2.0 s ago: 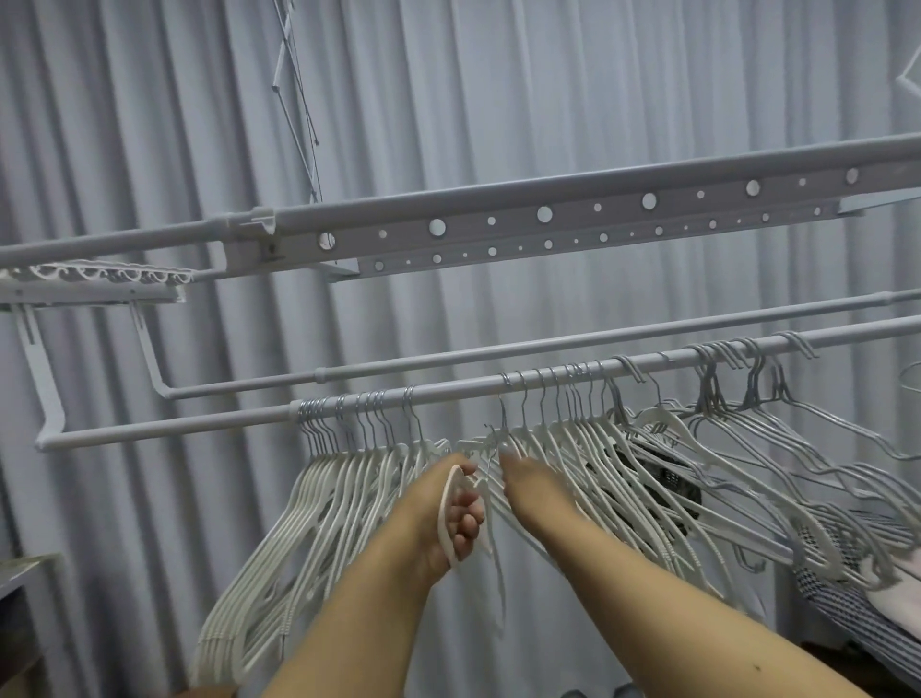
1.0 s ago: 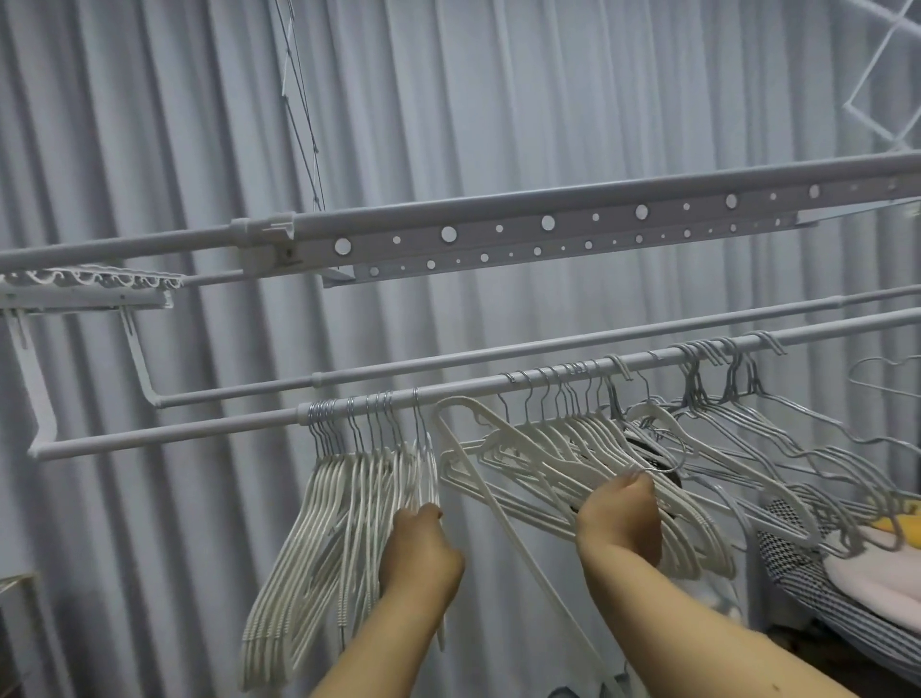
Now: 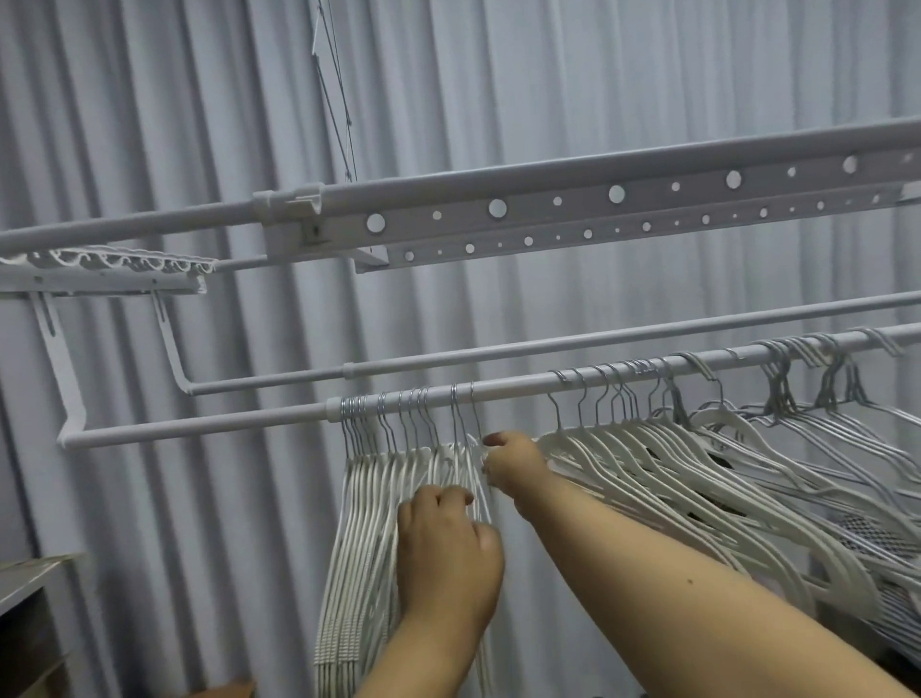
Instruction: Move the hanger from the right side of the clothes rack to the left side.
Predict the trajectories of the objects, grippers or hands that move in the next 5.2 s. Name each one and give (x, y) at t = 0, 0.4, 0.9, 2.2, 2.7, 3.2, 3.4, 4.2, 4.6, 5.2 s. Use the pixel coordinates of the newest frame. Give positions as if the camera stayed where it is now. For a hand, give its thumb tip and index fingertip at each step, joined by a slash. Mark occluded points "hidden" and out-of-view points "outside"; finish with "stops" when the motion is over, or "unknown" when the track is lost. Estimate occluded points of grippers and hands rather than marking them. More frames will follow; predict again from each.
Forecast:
white plastic hanger: (578, 482) (570, 486) (576, 522) (566, 501) (555, 490) (549, 484) (551, 489) (532, 489) (534, 557) (556, 558)
left hand: (471, 519)/(465, 487) (539, 500)/(544, 480) (586, 514)/(591, 530) (547, 477)/(554, 486) (533, 475)/(547, 479) (525, 468)/(537, 473) (529, 475)/(542, 481) (514, 463)/(525, 467) (517, 526)/(532, 532) (476, 504)/(492, 507)
right hand: (490, 460)/(484, 443) (587, 453)/(584, 442) (572, 444)/(555, 470) (599, 481)/(582, 472) (599, 483)/(586, 478) (587, 474)/(579, 474) (586, 468)/(581, 470) (618, 504)/(600, 481) (544, 465)/(549, 499) (620, 474)/(605, 509)

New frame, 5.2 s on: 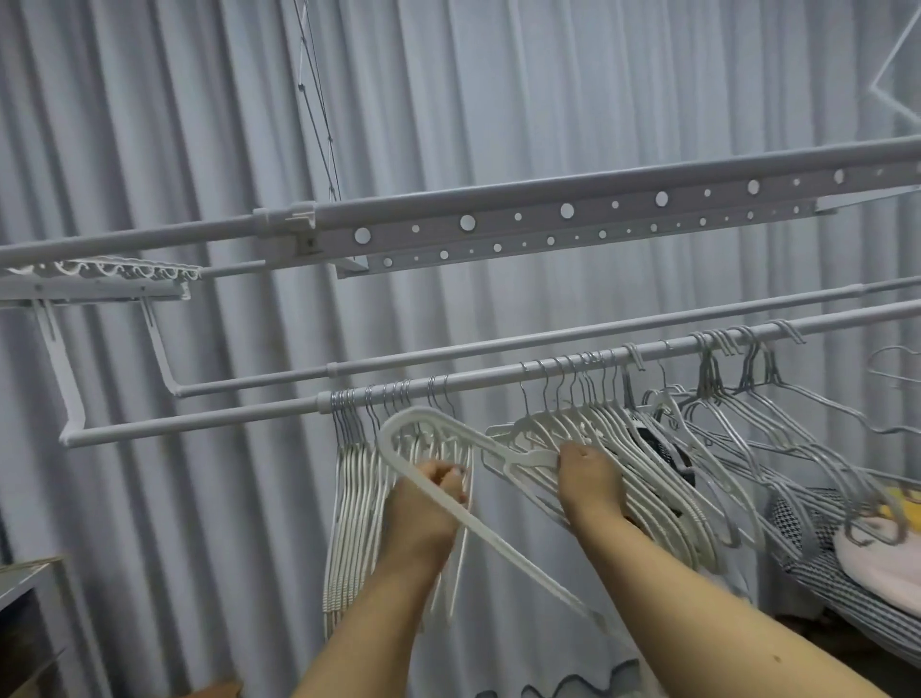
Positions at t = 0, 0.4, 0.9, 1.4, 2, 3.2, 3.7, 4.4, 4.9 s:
white plastic hanger: (518, 511) (563, 511) (554, 511) (489, 488) (468, 472) hidden hidden hidden hidden
white plastic hanger: hidden hidden hidden (548, 463) (534, 467) (527, 482) (567, 516) (580, 511) (574, 493)
left hand: (453, 474)/(466, 476) (435, 526)/(433, 496) (439, 521)/(443, 515) (447, 515)/(449, 511) (489, 468)/(492, 463) (532, 461)/(538, 474) (509, 442)/(537, 473) (482, 520)/(475, 498) (476, 518)/(476, 502)
right hand: (573, 446)/(561, 475) (661, 467)/(643, 478) (593, 432)/(582, 443) (473, 432)/(477, 418) (543, 425)/(552, 415) (561, 445)/(552, 475) (581, 449)/(568, 470) (657, 440)/(642, 460) (614, 417)/(599, 432)

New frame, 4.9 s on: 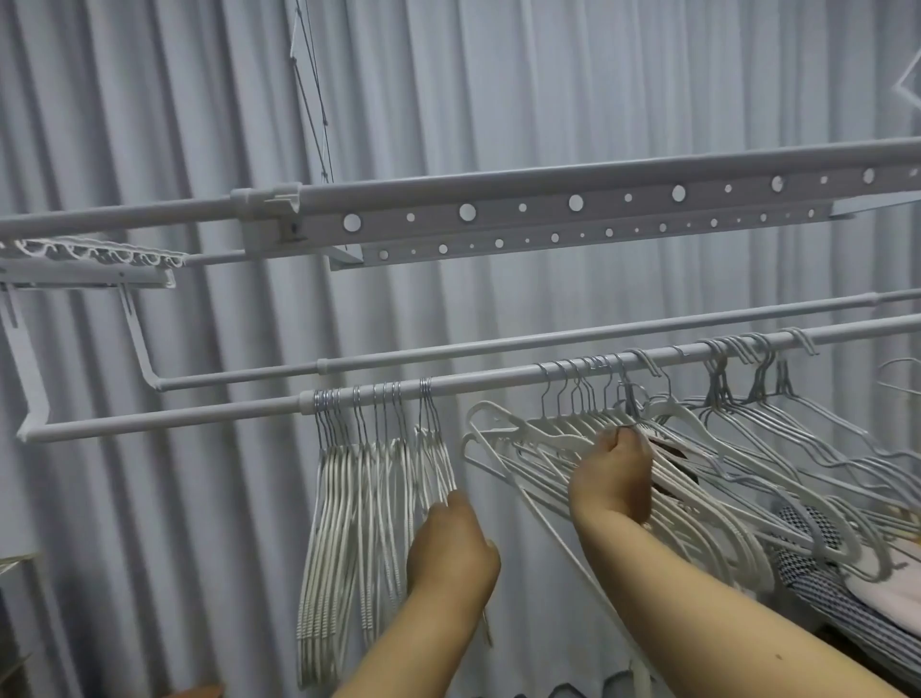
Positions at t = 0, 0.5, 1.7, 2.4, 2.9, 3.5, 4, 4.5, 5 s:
white plastic hanger: (576, 511) (494, 489) (460, 498) hidden hidden hidden hidden hidden hidden
small bunch of white hangers: hidden (569, 468) (546, 509) (499, 502) (499, 502) hidden hidden hidden hidden
white plastic hanger: hidden hidden (612, 475) (606, 470) (606, 480) (588, 479) (592, 522) (592, 491) (598, 503)
left hand: (468, 534)/(468, 515) (469, 521)/(458, 510) (489, 480)/(471, 459) (555, 472)/(571, 466) (613, 485)/(632, 495) (587, 463)/(594, 470) (602, 470)/(615, 492) (494, 500)/(485, 451) (479, 501)/(475, 452)
right hand: (620, 428)/(603, 443) (495, 425)/(488, 407) (547, 474)/(542, 459) (622, 447)/(626, 433) (611, 417)/(599, 437) (607, 412)/(587, 440) (579, 440)/(584, 461) (690, 461)/(668, 480) (670, 441)/(650, 458)

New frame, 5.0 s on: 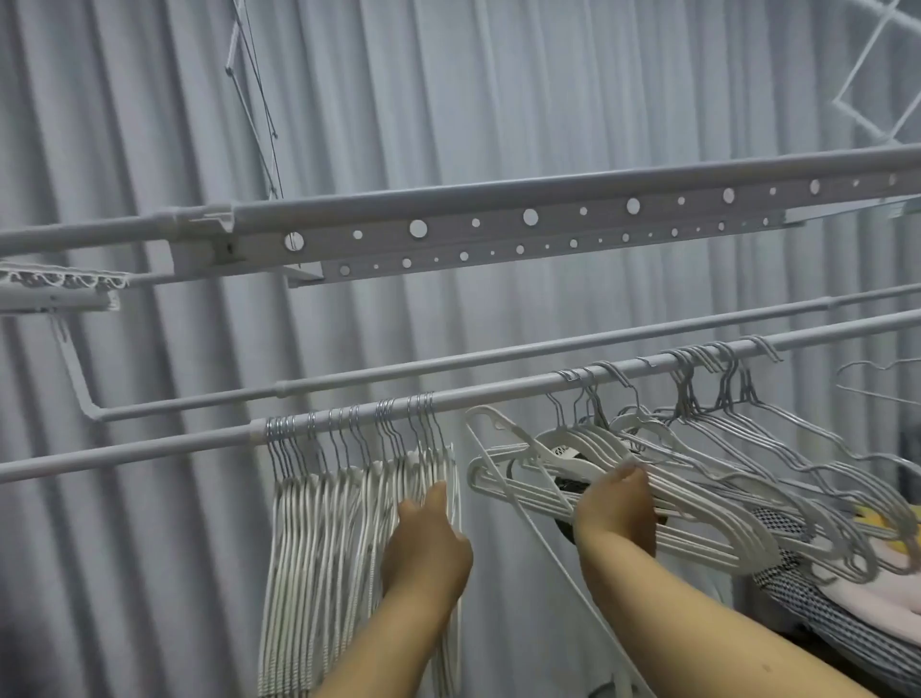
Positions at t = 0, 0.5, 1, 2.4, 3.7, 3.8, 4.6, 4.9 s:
white plastic hanger: (568, 525) (500, 520) (461, 523) (461, 523) hidden hidden hidden hidden
white plastic hanger: hidden (582, 485) (582, 485) (577, 512) (543, 540) (558, 541) (554, 522) (500, 515)
white plastic hanger: hidden hidden hidden (607, 506) (592, 478) stops
left hand: (444, 531)/(439, 477) (454, 522)/(438, 482) (460, 497)/(442, 459) (581, 496)/(597, 521) (517, 463)/(534, 508) (473, 481)/(487, 508) (469, 536)/(461, 524) (458, 523)/(450, 515)
right hand: (639, 458)/(620, 476) (475, 456)/(475, 434) (577, 447)/(580, 433) (595, 478)/(590, 492) (584, 443)/(594, 486) (617, 463)/(613, 497) (567, 433)/(559, 450) (475, 447)/(478, 431)

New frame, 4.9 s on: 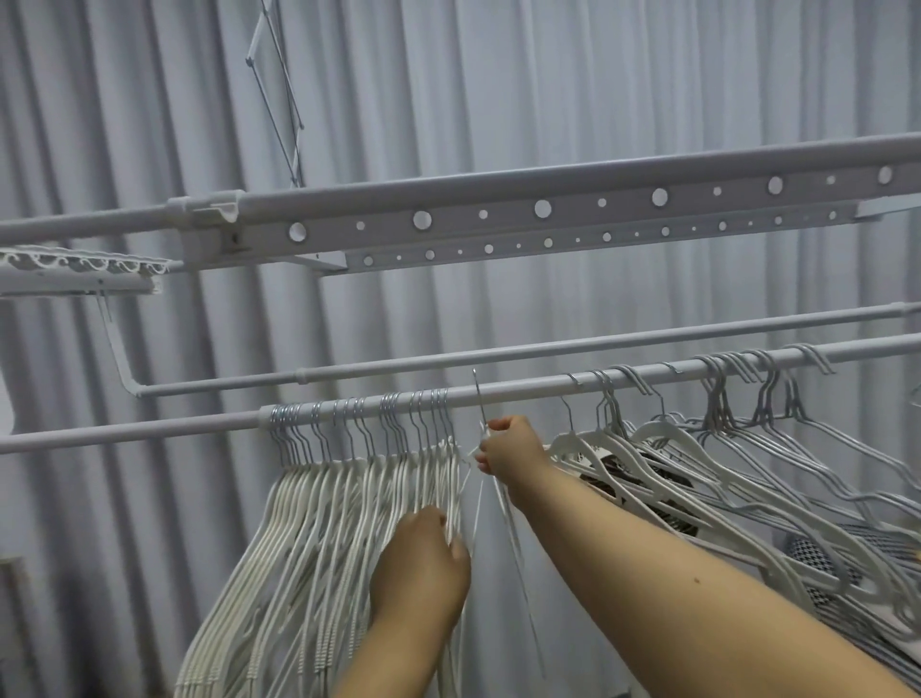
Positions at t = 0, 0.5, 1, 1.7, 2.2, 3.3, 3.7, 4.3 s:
white plastic hanger: (501, 518) (484, 529) (484, 529) hidden hidden hidden hidden hidden
white plastic hanger: (593, 486) (579, 497) (589, 515) (555, 509) (575, 578) (580, 532) (518, 530) (495, 540)
left hand: (452, 524)/(446, 515) (472, 496)/(461, 479) (579, 508)/(561, 490) (552, 487)/(568, 501) (581, 498)/(611, 512) (477, 517)/(471, 505) (475, 515)/(465, 498) (472, 500)/(466, 492)
right hand: (480, 447)/(484, 430) (540, 441)/(544, 422) (582, 467)/(590, 484) (581, 459)/(585, 493) (579, 483)/(567, 513) (582, 443)/(566, 461) (506, 450)/(497, 433) (524, 454)/(513, 433)

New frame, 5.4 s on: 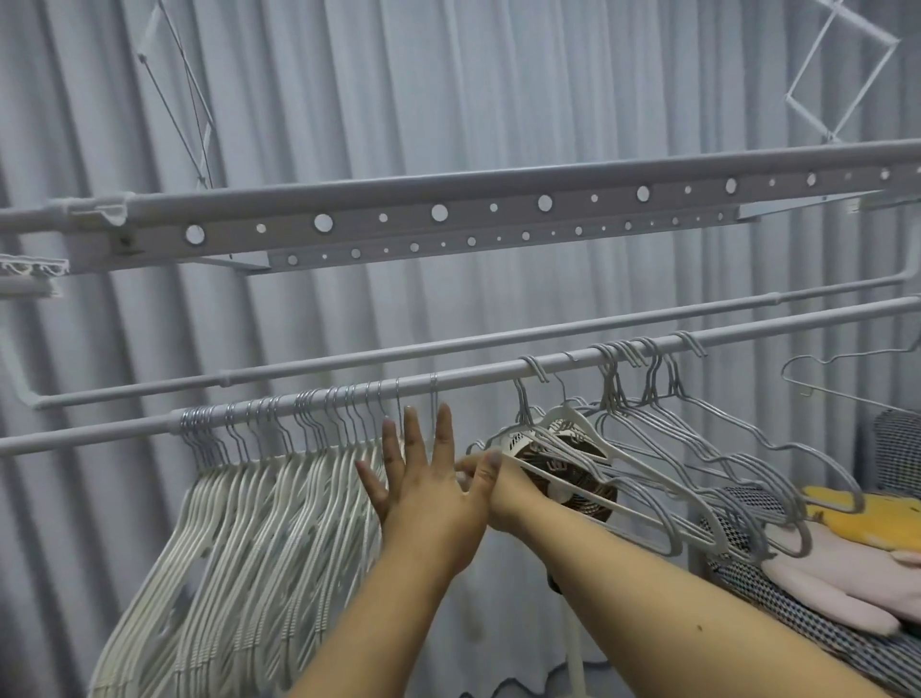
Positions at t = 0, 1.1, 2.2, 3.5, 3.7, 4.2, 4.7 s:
gray wire hanger: (576, 475) (551, 486) (529, 502) (461, 509) (451, 504) (464, 501) (464, 501)
gray wire hanger: hidden (594, 475) (609, 470) (609, 470) (609, 470) (596, 461) (537, 480)
left hand: (494, 463)/(441, 398) (552, 479)/(571, 484) (460, 430)/(493, 442) (456, 443)/(421, 422) (466, 434)/(431, 412) (518, 420)/(480, 397) (552, 463)/(563, 467)
right hand: (456, 481)/(453, 493) (582, 454)/(583, 458) (582, 445)/(557, 478) (448, 438)/(452, 424) (444, 440)/(447, 425) (579, 449)/(573, 442) (535, 423)/(524, 448)

